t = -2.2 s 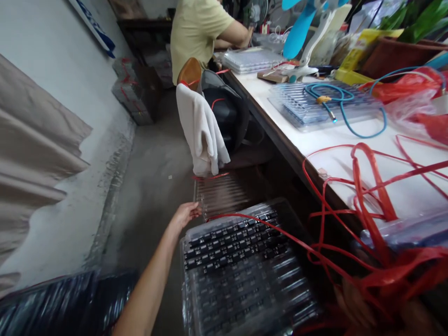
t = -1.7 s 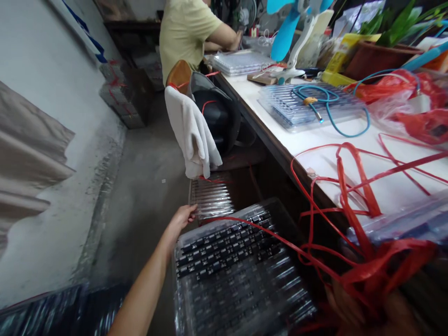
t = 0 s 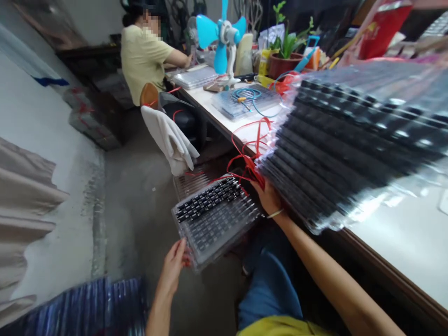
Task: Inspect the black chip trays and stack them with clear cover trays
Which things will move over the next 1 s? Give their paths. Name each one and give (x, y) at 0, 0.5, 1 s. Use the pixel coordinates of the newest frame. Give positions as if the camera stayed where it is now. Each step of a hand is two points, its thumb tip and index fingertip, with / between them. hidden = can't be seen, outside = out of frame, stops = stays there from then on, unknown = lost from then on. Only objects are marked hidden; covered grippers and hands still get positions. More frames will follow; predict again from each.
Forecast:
bunch of red plastic straps: (253, 163) (256, 201) hidden
left hand: (186, 239)/(188, 241) (270, 244)/(263, 228) unknown
right hand: (254, 179)/(257, 170) (259, 212)/(257, 194) unknown

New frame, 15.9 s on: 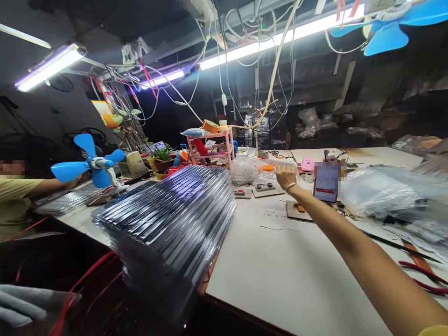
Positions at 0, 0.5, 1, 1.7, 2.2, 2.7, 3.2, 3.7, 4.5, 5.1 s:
bunch of red plastic straps: hidden outside (94, 298) (112, 276) (91, 309) outside outside outside outside outside
clear ribbed cover tray: (283, 169) (286, 238) hidden hidden outside outside outside outside outside outside

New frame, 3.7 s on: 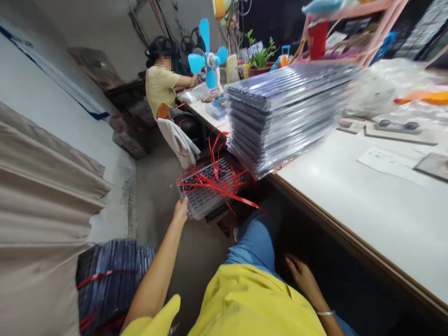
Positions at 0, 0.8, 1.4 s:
bunch of red plastic straps: (214, 183) (222, 184) (222, 175)
clear ribbed cover tray: (207, 188) (213, 197) (213, 197)
left hand: (187, 195)/(188, 197) (259, 198)/(261, 203) (232, 182)/(237, 181)
right hand: (287, 259)/(281, 257) (290, 258)/(285, 246) (285, 261)/(284, 257)

